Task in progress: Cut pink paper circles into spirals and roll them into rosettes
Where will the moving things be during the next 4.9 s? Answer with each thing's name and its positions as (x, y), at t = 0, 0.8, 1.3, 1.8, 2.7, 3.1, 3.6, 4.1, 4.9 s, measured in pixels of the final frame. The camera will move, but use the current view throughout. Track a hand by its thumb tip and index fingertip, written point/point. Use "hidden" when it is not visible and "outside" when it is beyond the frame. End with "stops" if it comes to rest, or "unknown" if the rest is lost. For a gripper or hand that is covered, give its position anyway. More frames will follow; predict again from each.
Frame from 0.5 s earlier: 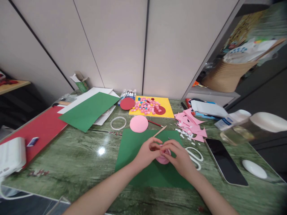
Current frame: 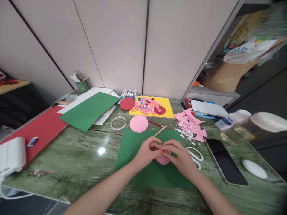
pink paper spiral: (163, 158) (163, 160) (163, 160) (163, 160) (163, 161) (164, 161) (167, 164) (166, 163) (165, 161)
right hand: (164, 151)/(160, 150) (164, 151)/(166, 155) (165, 151)/(159, 149) (164, 150)/(161, 151) (164, 154)/(162, 154) (164, 153)/(164, 155) (163, 153)/(164, 155) (164, 151)/(160, 153) (165, 153)/(159, 153)

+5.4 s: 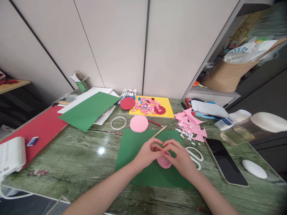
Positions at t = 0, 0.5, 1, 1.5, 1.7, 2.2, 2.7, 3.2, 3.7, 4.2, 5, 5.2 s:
right hand: (164, 151)/(163, 154) (164, 152)/(160, 152) (164, 150)/(160, 148) (164, 152)/(159, 149) (164, 151)/(160, 149) (164, 153)/(158, 152) (162, 152)/(165, 155) (166, 152)/(158, 151) (165, 151)/(165, 153) (165, 154)/(159, 154) (163, 153)/(164, 153) (164, 154)/(160, 153)

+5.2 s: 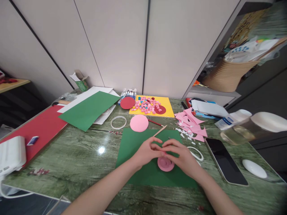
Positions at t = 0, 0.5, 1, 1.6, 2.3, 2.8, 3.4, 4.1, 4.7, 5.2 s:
right hand: (164, 154)/(160, 153) (164, 153)/(167, 155) (165, 154)/(162, 153) (164, 152)/(166, 153) (165, 154)/(161, 154) (163, 152)/(166, 155) (165, 152)/(161, 153) (164, 154)/(161, 154) (163, 153)/(166, 156) (164, 155)/(159, 155)

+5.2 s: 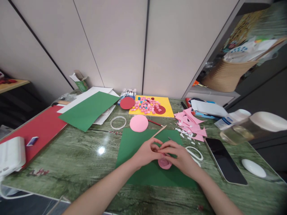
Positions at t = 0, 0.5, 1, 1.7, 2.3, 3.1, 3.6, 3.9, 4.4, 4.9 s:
pink paper spiral: (164, 162) (166, 161) (164, 161) (166, 163) (167, 163) (169, 166) (167, 165) (166, 164) (168, 162) (165, 154)
left hand: (166, 158)/(163, 145) (168, 154)/(163, 145) (165, 155)/(162, 145) (167, 153)/(162, 144) (165, 155)/(162, 144) (169, 158)/(165, 147) (167, 161)/(163, 149) (166, 151)/(162, 143) (168, 154)/(161, 144) (167, 156)/(164, 145)
right hand: (163, 155)/(159, 155) (164, 151)/(165, 153) (162, 154)/(159, 153) (163, 151)/(163, 153) (164, 155)/(161, 153) (162, 155)/(166, 156) (163, 159)/(158, 158) (163, 151)/(161, 151) (161, 153)/(160, 152) (161, 154)/(159, 154)

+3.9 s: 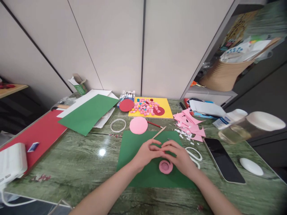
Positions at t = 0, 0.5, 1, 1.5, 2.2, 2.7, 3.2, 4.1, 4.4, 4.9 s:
pink paper spiral: (165, 166) (167, 164) (164, 157) (166, 163) (165, 164) (162, 167) (168, 159) (165, 164) (166, 162) (160, 169)
left hand: (165, 154)/(161, 145) (167, 156)/(160, 146) (166, 159)/(163, 148) (166, 158)/(161, 147) (166, 158)/(162, 146) (164, 162)/(162, 148) (166, 156)/(162, 145) (166, 158)/(162, 146) (167, 157)/(162, 146) (164, 167)/(163, 153)
right hand: (162, 153)/(160, 153) (161, 155)/(160, 155) (160, 156)/(158, 156) (161, 156)/(163, 158) (162, 156)/(161, 156) (161, 162)/(160, 160) (163, 154)/(163, 155) (163, 157)/(161, 156) (163, 155)/(165, 155) (162, 165)/(158, 163)

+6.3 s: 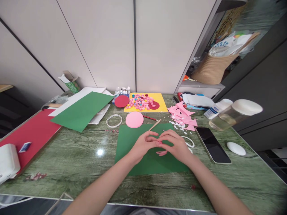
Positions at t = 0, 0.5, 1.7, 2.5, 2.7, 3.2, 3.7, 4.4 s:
left hand: (161, 143)/(158, 136) (160, 146)/(158, 136) (160, 150)/(161, 140) (161, 145)/(158, 136) (161, 148)/(159, 138) (162, 143)/(158, 136) (160, 147)/(158, 135) (161, 142)/(155, 133)
right hand: (159, 143)/(158, 142) (159, 148)/(157, 145) (159, 153)/(158, 149) (158, 148)/(159, 145) (158, 150)/(156, 148) (158, 144)/(159, 143) (158, 148)/(154, 147) (158, 142)/(160, 143)

